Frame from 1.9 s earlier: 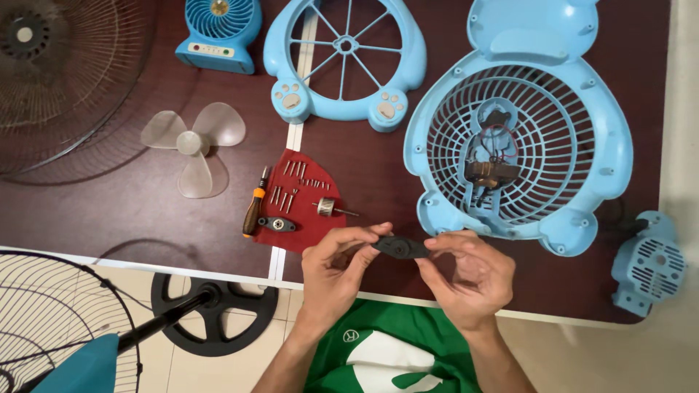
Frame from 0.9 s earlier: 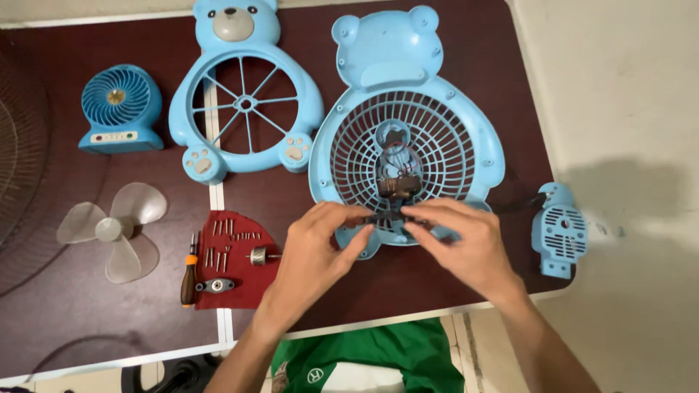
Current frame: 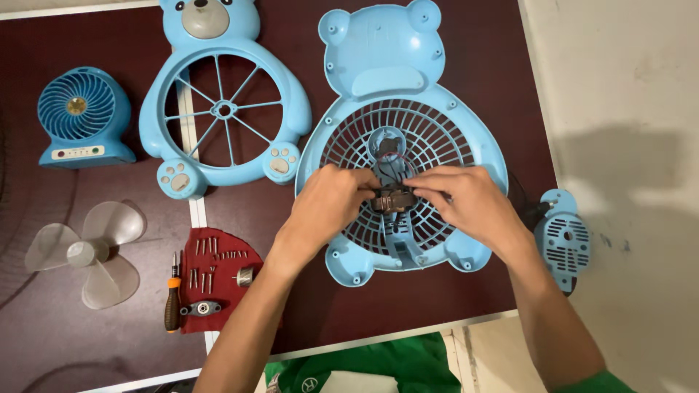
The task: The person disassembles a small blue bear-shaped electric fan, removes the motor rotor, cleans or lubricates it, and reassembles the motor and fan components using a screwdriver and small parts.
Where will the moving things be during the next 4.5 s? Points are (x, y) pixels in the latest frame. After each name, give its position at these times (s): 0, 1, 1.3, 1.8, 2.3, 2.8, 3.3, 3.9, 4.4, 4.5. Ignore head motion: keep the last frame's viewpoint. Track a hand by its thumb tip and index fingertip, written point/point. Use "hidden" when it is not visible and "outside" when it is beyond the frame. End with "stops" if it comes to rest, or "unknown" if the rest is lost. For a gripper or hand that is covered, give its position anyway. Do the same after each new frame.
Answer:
left hand: (370, 193)/(376, 185) (377, 220)/(379, 193) (376, 222)/(380, 194) (386, 226)/(382, 194) (381, 222)/(390, 184) (379, 220)/(378, 188) (379, 223)/(382, 191) (378, 229)/(382, 203) (376, 226)/(380, 201) (376, 221)/(380, 197)
right hand: (417, 193)/(407, 179) (419, 195)/(407, 181) (423, 204)/(408, 188) (420, 201)/(412, 189) (418, 196)/(410, 183) (417, 198)/(409, 188) (415, 198)/(410, 188) (411, 222)/(411, 193) (409, 218)/(410, 195) (410, 218)/(406, 190)

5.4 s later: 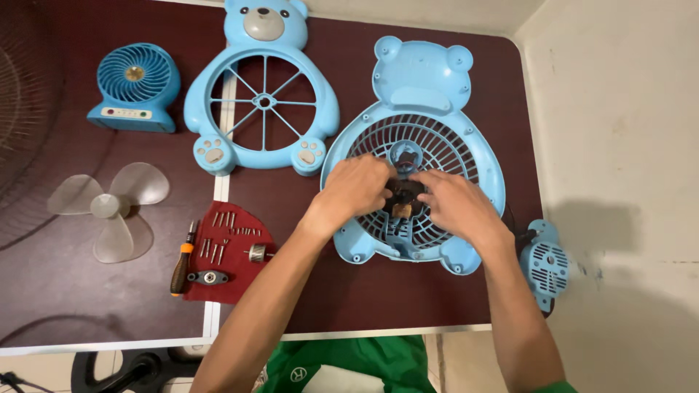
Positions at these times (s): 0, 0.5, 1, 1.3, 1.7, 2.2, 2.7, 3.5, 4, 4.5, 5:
metal rotor with shaft: (258, 253) (258, 253) (258, 253) (258, 253) (258, 253) (258, 253) (258, 253) (275, 252) (282, 250) (285, 251) (279, 263)
left hand: (385, 195)/(390, 182) (387, 188)/(395, 174) (387, 188)/(399, 164) (388, 187)/(398, 166) (391, 187)/(398, 168) (391, 185)/(397, 174) (387, 197)/(396, 190) (219, 271)/(215, 260) (204, 287)/(200, 277) (237, 274)/(233, 264) (245, 285)/(235, 261)
right hand: (421, 198)/(414, 175) (422, 190)/(414, 170) (423, 189)/(418, 172) (423, 191)/(417, 174) (422, 190)/(417, 174) (425, 187)/(417, 172) (411, 211)/(409, 189) (270, 279)/(258, 266) (264, 269)/(256, 252) (277, 265)/(276, 254) (276, 281)/(273, 273)

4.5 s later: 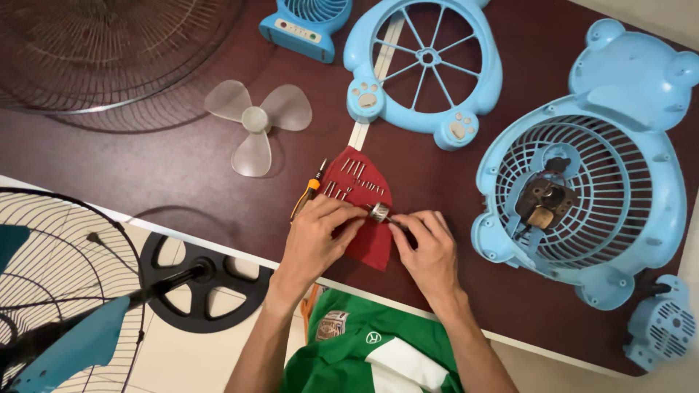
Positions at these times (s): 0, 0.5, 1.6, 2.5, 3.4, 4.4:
metal rotor with shaft: (380, 213) (381, 224) (487, 227) (572, 219) (554, 206) (538, 204)
left hand: (360, 222)/(362, 212) (381, 236)/(378, 211) (529, 253)/(529, 224) (562, 209)/(585, 178) (526, 206)/(536, 182) (530, 193)/(535, 179)
right hand: (392, 226)/(397, 216) (402, 243)/(407, 235) (535, 260)/(557, 250) (626, 242)/(651, 233) (604, 208)/(613, 201) (569, 224)/(575, 215)

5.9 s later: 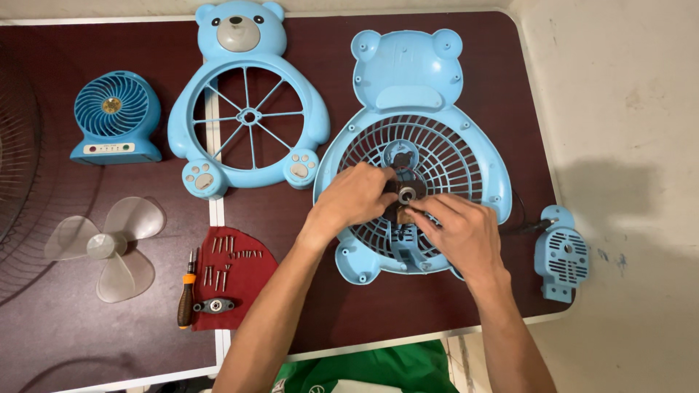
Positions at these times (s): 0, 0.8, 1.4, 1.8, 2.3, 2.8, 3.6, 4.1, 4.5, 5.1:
left hand: (394, 198)/(392, 184) (392, 197)/(390, 183) (393, 197)/(392, 182) (386, 200)/(392, 179) (387, 200)/(393, 180) (384, 200)/(394, 180) (379, 201)/(389, 179) stops
right hand: (412, 212)/(419, 205) (411, 212)/(410, 202) (409, 207)/(417, 202) (415, 211)/(415, 201) (412, 209)/(417, 199) (423, 192)/(419, 172) (433, 197)/(421, 163) (423, 193)/(413, 170) (422, 195)/(411, 173) (426, 203)/(416, 173)

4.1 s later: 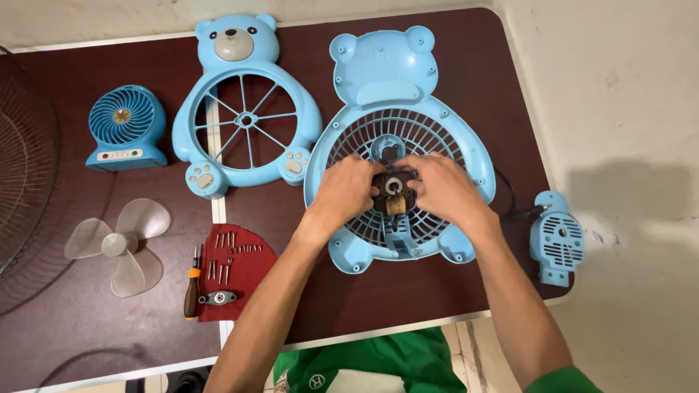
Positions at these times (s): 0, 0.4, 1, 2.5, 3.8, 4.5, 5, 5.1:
black bearing bracket: (218, 298) (218, 298) (218, 298) (218, 298) (241, 293) (314, 268) (377, 245) (382, 243)
left hand: (372, 193)/(382, 172) (372, 191)/(380, 171) (367, 191)/(381, 176) (244, 245)/(242, 231) (195, 320)/(182, 303) (283, 289)/(274, 264) (356, 261)/(354, 239) (360, 262)/(359, 238)
right hand: (412, 185)/(400, 164) (410, 187)/(399, 167) (411, 193)/(400, 164) (293, 265)/(280, 252) (241, 306)/(233, 294) (328, 275)/(324, 259) (397, 254)/(397, 228) (402, 250)/(401, 224)

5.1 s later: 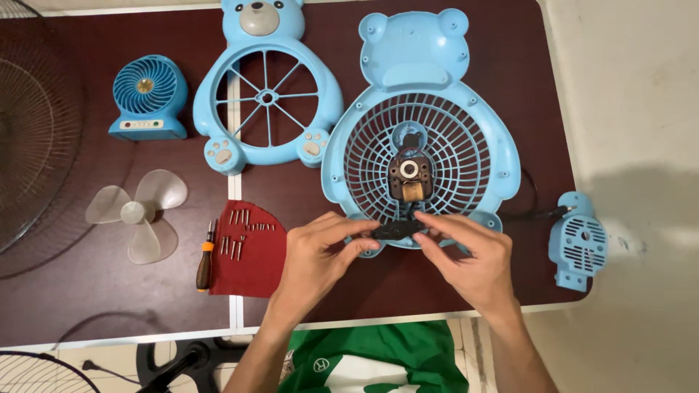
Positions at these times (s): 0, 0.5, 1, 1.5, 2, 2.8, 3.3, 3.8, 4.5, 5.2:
black bearing bracket: (398, 229) (403, 216) (410, 160) (409, 163) (408, 166) stops
left hand: (375, 244)/(375, 220) (378, 231)/(380, 208) (390, 167)/(394, 152) (390, 171)/(394, 157) (390, 174)/(393, 161) (390, 175)/(392, 165) (388, 169)/(392, 162) (385, 168)/(390, 161) (384, 167)/(385, 160) (387, 182)/(392, 166)
right hand: (419, 237)/(421, 209) (423, 226)/(425, 202) (432, 165)/(433, 150) (430, 161)/(428, 152) (429, 165)/(426, 155) (428, 165)/(427, 156) (424, 166)/(423, 158) (425, 168)/(424, 159) (416, 172)/(416, 155) (406, 189)/(416, 159)

